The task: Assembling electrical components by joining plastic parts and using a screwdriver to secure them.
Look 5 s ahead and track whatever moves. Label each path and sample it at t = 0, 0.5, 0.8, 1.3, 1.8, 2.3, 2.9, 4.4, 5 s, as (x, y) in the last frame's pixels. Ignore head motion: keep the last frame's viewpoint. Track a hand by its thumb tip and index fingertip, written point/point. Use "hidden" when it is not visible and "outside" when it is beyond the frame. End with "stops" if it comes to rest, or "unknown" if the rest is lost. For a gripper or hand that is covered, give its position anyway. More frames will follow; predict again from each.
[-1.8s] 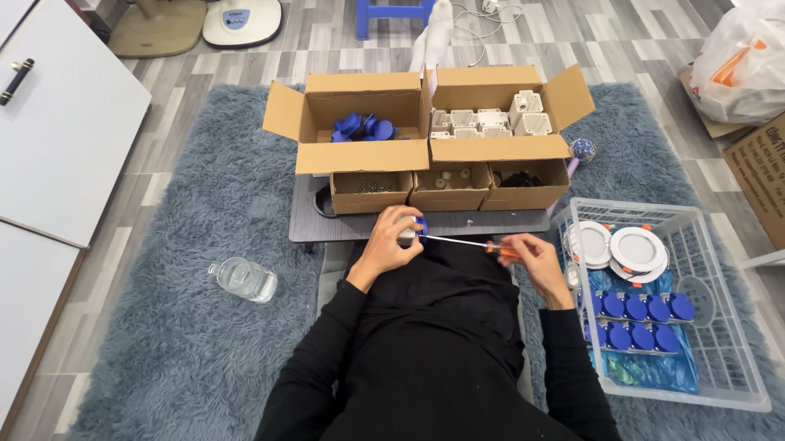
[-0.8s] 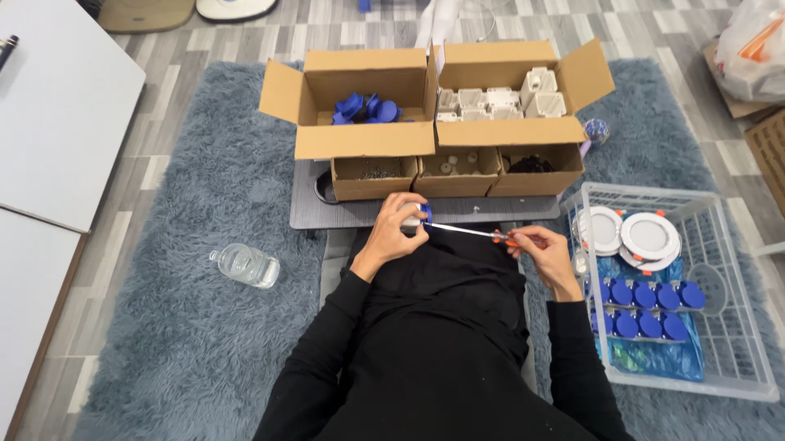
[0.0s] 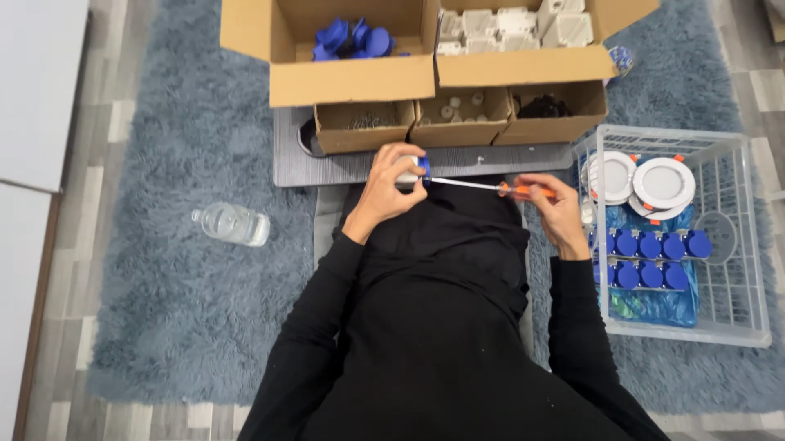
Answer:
orange-handled screwdriver: (504, 189) (504, 189) (507, 192) (509, 193) (514, 193) (497, 205) (445, 231) stops
blue socket with flip lid: (423, 168) (423, 166) (425, 167) (424, 165) (423, 161) (423, 168) (422, 170) (433, 204) (432, 199)
black rubber gasket: hidden hidden hidden hidden hidden hidden hidden (448, 203) (463, 196)
left hand: (422, 183)/(421, 175) (422, 182)/(422, 175) (427, 179)/(422, 174) (435, 178)/(430, 174) (430, 176)/(432, 173) (377, 130)/(377, 128) (413, 196)/(431, 163) (437, 226)/(443, 202) (443, 221)/(439, 198)
right hand: (528, 186)/(523, 177) (522, 190)/(522, 178) (531, 186)/(525, 180) (535, 187)/(528, 182) (540, 185)/(532, 181) (522, 196)/(514, 195) (460, 236)/(458, 224) (460, 196)/(454, 182) (478, 179)/(473, 181)

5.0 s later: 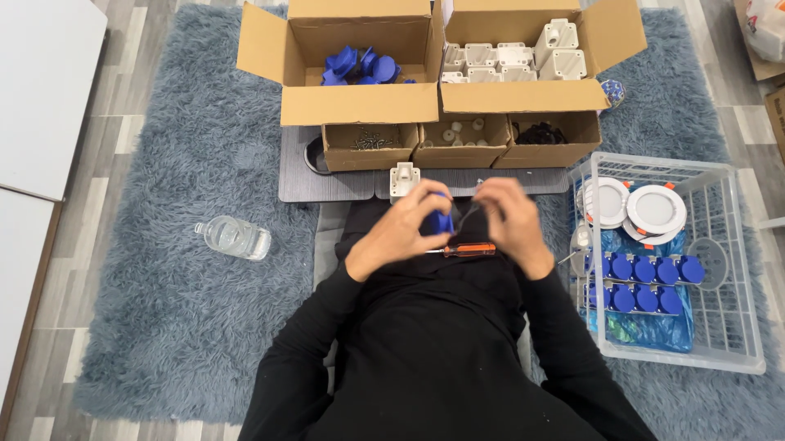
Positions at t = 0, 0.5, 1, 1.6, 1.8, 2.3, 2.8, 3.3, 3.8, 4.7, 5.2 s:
orange-handled screwdriver: (448, 251) (448, 251) (447, 251) (470, 254) (483, 244) (478, 241) (478, 240) (476, 242) (472, 245) (456, 253) (456, 254)
blue socket with flip lid: (438, 216) (408, 204) (394, 196) (377, 195) (376, 197) (386, 203) (383, 210) (387, 213) (382, 208) (374, 210) (375, 209)
left hand: (448, 237)/(445, 214) (428, 220)/(406, 196) (386, 191)/(386, 179) (358, 184)/(376, 175) (361, 184)/(377, 180) (392, 195)/(399, 194) (405, 201)/(402, 203) (403, 200)/(399, 212) (401, 194)/(396, 208) (397, 191)/(388, 211) (396, 191)/(388, 212)
right hand: (482, 196)/(477, 199) (581, 122)/(579, 119) (479, 245)/(477, 233) (477, 263)/(472, 253) (489, 252)/(484, 242) (480, 248)/(479, 236) (481, 247)/(480, 236) (480, 249)/(479, 239) (474, 252)/(468, 249) (457, 260)/(455, 250) (460, 259)/(453, 256)

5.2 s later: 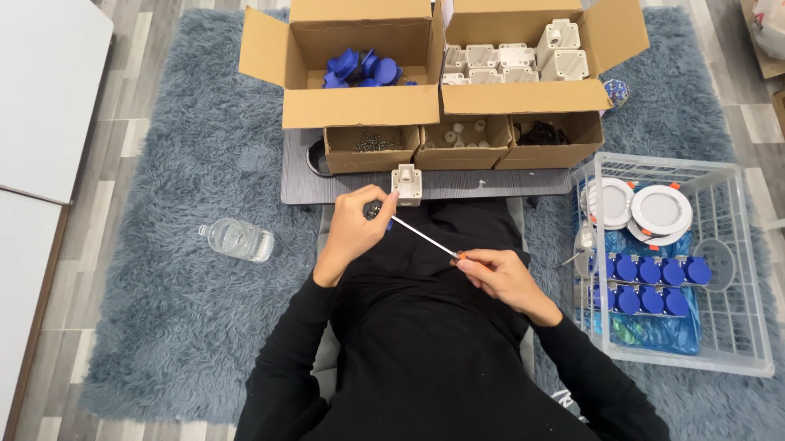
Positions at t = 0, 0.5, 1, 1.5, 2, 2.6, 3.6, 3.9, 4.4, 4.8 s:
orange-handled screwdriver: (459, 257) (458, 260) (454, 259) (455, 261) (457, 261) (456, 261) (451, 265) (449, 272) (447, 266) (445, 266)
right hand: (463, 263)/(456, 259) (461, 267)/(454, 257) (456, 268)/(456, 252) (454, 271)/(448, 261) (456, 269)/(453, 258) (455, 272)/(454, 254) (454, 273)/(445, 266) (456, 270)/(443, 279) (446, 271)/(444, 274) (450, 263)/(440, 278)

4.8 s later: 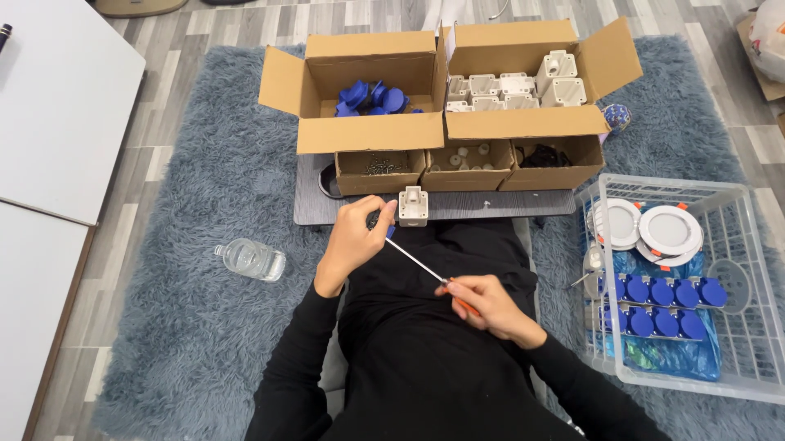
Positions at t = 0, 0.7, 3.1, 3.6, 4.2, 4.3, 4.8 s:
orange-handled screwdriver: (448, 284) (443, 273) (455, 270) stops
blue socket with flip lid: (378, 223) (367, 222) (410, 256) (392, 248) (402, 257) (406, 257) (398, 256)
left hand: (393, 203)/(388, 227) (385, 203)/(382, 222) (405, 236)/(430, 240) (369, 223)/(405, 226) (385, 231)/(423, 252) (388, 232)/(424, 258) (381, 222)/(416, 242)
right hand: (453, 282)/(444, 296) (449, 276)/(439, 278) (539, 398)/(557, 379) (385, 267)/(381, 216) (419, 243)/(400, 232) (425, 228)/(405, 229) (388, 283)/(390, 229)

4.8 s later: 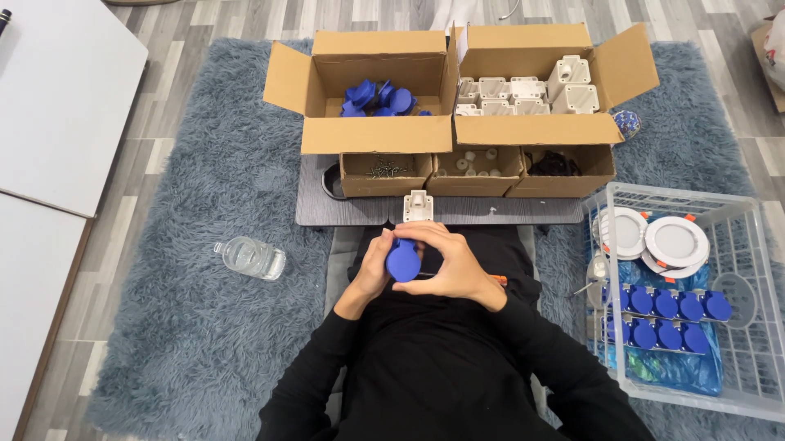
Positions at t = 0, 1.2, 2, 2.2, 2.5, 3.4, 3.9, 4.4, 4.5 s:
left hand: (387, 226)/(421, 247) (385, 228)/(419, 254) (390, 221)/(408, 259) (391, 230)/(417, 269) (395, 235)/(424, 270) (393, 234)/(422, 275) (387, 227)/(419, 264) (391, 230)/(420, 273) (389, 226)/(417, 264)
right hand: (393, 288)/(396, 235) (389, 293)/(396, 239) (398, 289)/(398, 242) (421, 258)/(402, 247) (425, 259)/(408, 245) (443, 253)/(410, 251) (386, 288)/(400, 243) (431, 268)/(403, 245) (409, 285)/(400, 243)

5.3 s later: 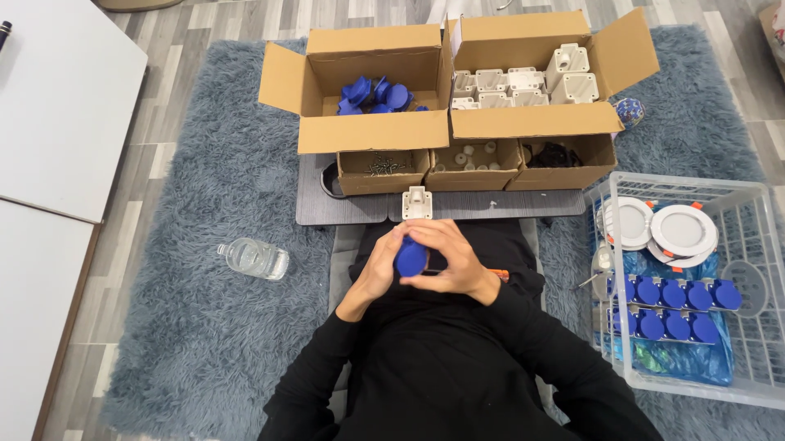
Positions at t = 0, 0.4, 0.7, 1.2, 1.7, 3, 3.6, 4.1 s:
blue socket with flip lid: (411, 257) (428, 224) (435, 139) (410, 100) stops
left hand: (398, 234)/(431, 240) (439, 236)/(436, 207) (461, 157)/(449, 122) (413, 127)/(408, 116) (418, 221)/(400, 188) (443, 226)/(423, 190) stops
right hand: (398, 280)/(409, 231) (421, 249)/(441, 210) (473, 218)/(487, 191) (507, 208)/(514, 193) (484, 218)/(483, 210) (427, 201)/(419, 196) stops

